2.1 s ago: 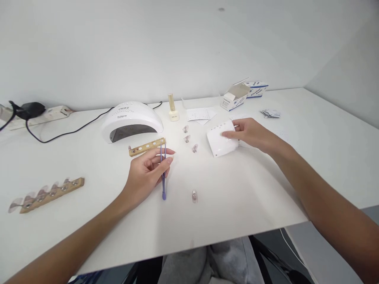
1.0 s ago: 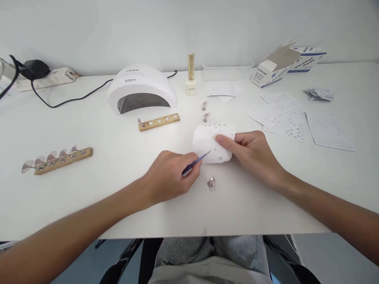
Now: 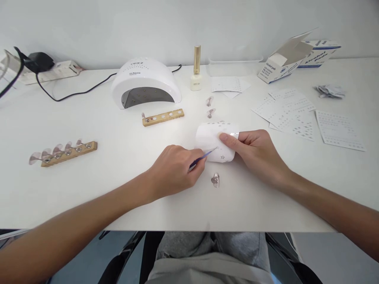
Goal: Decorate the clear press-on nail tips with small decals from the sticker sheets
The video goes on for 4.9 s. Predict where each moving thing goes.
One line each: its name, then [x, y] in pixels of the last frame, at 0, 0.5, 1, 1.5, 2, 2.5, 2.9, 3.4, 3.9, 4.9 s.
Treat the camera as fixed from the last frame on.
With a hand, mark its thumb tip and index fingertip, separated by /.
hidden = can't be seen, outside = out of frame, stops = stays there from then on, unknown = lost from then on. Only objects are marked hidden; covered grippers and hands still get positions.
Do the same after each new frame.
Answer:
purple tweezers: [193, 165] [193, 165] [194, 165] [193, 162] [194, 158] [193, 148] [190, 139] [188, 135] [187, 145] [186, 152]
curled white sticker sheet with star decals: [217, 142] [216, 143] [216, 143] [218, 139] [227, 130] [271, 123] [271, 120] stops
decorated clear nail tip on a small metal stand: [216, 180] [216, 180] [216, 180] [216, 180] [216, 180] [216, 180] [216, 180] [217, 178] [221, 147] [220, 145]
left hand: [203, 159]/[196, 168] [204, 159]/[195, 169] [204, 159]/[196, 169] [205, 158]/[196, 169] [203, 157]/[200, 163] [197, 146]/[195, 158] [191, 135]/[198, 144] [188, 133]/[195, 141] [197, 144]/[198, 146] [201, 149]/[198, 153]
right hand: [220, 135]/[248, 154] [220, 136]/[246, 156] [220, 137]/[246, 155] [220, 136]/[249, 155] [229, 129]/[258, 150] [272, 115]/[298, 131] [240, 156]/[241, 152] [215, 185]/[213, 182] [221, 151]/[221, 152] [223, 149]/[224, 153]

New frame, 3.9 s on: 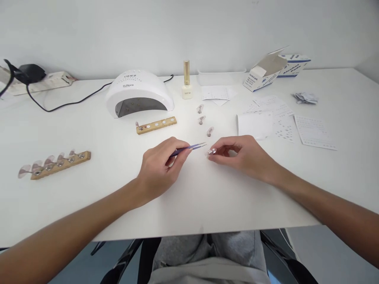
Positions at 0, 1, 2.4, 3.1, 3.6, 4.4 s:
purple tweezers: [179, 151] [179, 158] [177, 152] [169, 138] [168, 143] [162, 144]
decorated clear nail tip on a small metal stand: [211, 152] [211, 151] [210, 152] [206, 164] stops
left hand: [188, 151]/[189, 153] [193, 155]/[191, 159] [187, 148]/[187, 150] [177, 130]/[171, 128] [184, 144]/[173, 142] [183, 148]/[175, 145]
right hand: [211, 156]/[211, 157] [213, 154]/[214, 157] [210, 156]/[214, 159] [206, 171]/[207, 170] stops

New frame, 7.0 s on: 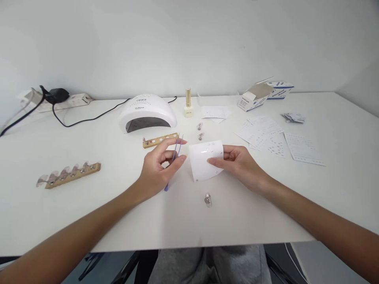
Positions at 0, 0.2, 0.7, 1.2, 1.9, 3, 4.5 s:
purple tweezers: [174, 162] [177, 161] [183, 163] [175, 158] [181, 156] [178, 156] [176, 155]
curled white sticker sheet with star decals: [207, 160] [206, 162] [207, 160] [200, 161] [207, 160] [205, 157] [253, 131]
left hand: [184, 156]/[184, 144] [190, 158]/[190, 154] [190, 161]/[193, 160] [190, 155]/[185, 160] [193, 156]/[188, 161] [190, 157]/[186, 162] [189, 154]/[184, 160]
right hand: [211, 159]/[204, 147] [210, 160]/[201, 149] [211, 155]/[203, 145] [207, 162]/[198, 155] [205, 165]/[196, 163] [223, 144]/[215, 155] [255, 122]/[259, 119]

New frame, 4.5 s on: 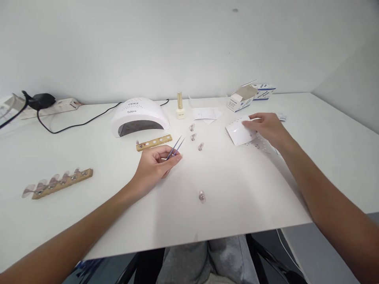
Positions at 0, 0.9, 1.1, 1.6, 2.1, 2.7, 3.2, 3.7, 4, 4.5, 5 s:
purple tweezers: [169, 156] [170, 154] [168, 154] [168, 154] [168, 155] [158, 148] [161, 157] [167, 162] [166, 162] [170, 169] [170, 168]
white sticker sheet with rows of tiny decals: [204, 113] [204, 113] [204, 113] [201, 113] [208, 116] [202, 124] [192, 159] [198, 163] [203, 154] stops
left hand: [181, 155]/[178, 160] [181, 153]/[176, 160] [182, 154]/[176, 160] [180, 154]/[176, 159] [179, 154]/[176, 160] [170, 145]/[171, 146] [173, 151]/[170, 164] [181, 158]/[178, 166] [175, 157]/[181, 156] [178, 163]/[184, 162] [177, 162]/[184, 159]
right hand: [242, 123]/[245, 120] [266, 115]/[261, 115] [261, 114]/[257, 114] [203, 110]/[203, 105] [211, 123]/[214, 110] [207, 125]/[202, 128] [189, 168]/[188, 165] [192, 159]/[197, 166] [199, 149]/[204, 161] [199, 150]/[198, 157] [199, 149]/[197, 156]

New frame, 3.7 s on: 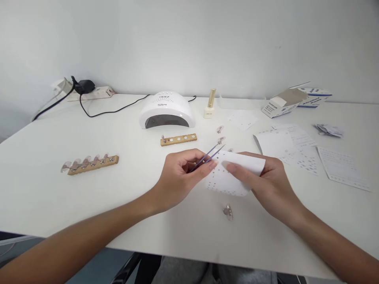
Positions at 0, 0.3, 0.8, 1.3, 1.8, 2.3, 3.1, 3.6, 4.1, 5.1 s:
purple tweezers: [198, 164] [195, 163] [198, 172] [199, 171] [198, 171] [198, 172] [197, 170] [196, 171] [197, 174] [198, 167]
white sticker sheet with rows of tiny decals: [235, 173] [240, 163] [240, 164] [239, 163] [238, 163] [238, 163] [240, 163] [243, 163] [252, 159] [283, 174]
left hand: [216, 163]/[210, 172] [207, 160]/[212, 160] [208, 167]/[215, 167] [208, 166]/[216, 164] [208, 166]/[215, 170] [209, 167]/[215, 168] [210, 167]/[210, 173] [210, 164]/[210, 167] [210, 168]/[212, 167] [212, 164]/[210, 165]
right hand: [229, 166]/[232, 176] [237, 156]/[239, 171] [237, 157]/[233, 165] [238, 156]/[231, 163] [236, 156]/[226, 157] [236, 155]/[227, 155] [234, 159]/[236, 170] [235, 160]/[254, 182] [243, 153]/[251, 172] [227, 216]/[225, 205]

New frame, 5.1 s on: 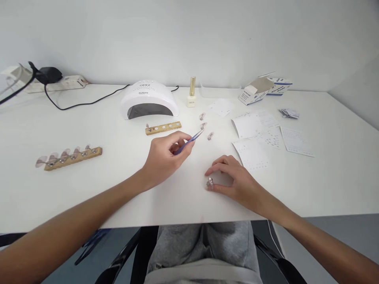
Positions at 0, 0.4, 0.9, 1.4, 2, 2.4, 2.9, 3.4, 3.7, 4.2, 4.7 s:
purple tweezers: [181, 148] [183, 156] [184, 154] [183, 154] [183, 155] [183, 155] [182, 155] [180, 136] [177, 130] [180, 132] [182, 136]
decorated clear nail tip on a small metal stand: [210, 183] [208, 167] [212, 156] [211, 156] [210, 156] [210, 154] [210, 154] [210, 156] [213, 154] [213, 154] [211, 159]
left hand: [193, 144]/[192, 146] [196, 154]/[200, 154] [199, 158]/[199, 160] [198, 156]/[197, 158] [198, 157]/[197, 159] [196, 157]/[194, 159] [196, 156]/[194, 160] [189, 139]/[196, 138] [186, 128]/[181, 127] [188, 131]/[183, 134] [194, 138]/[187, 140]
right hand: [209, 187]/[207, 179] [208, 173]/[209, 169] [214, 160]/[212, 160] [213, 160]/[212, 159] [212, 160]/[211, 159] [217, 156]/[213, 158] [218, 155]/[213, 158] [214, 158]/[214, 155] [214, 162]/[213, 158] [212, 163]/[211, 161] [211, 166]/[209, 167]

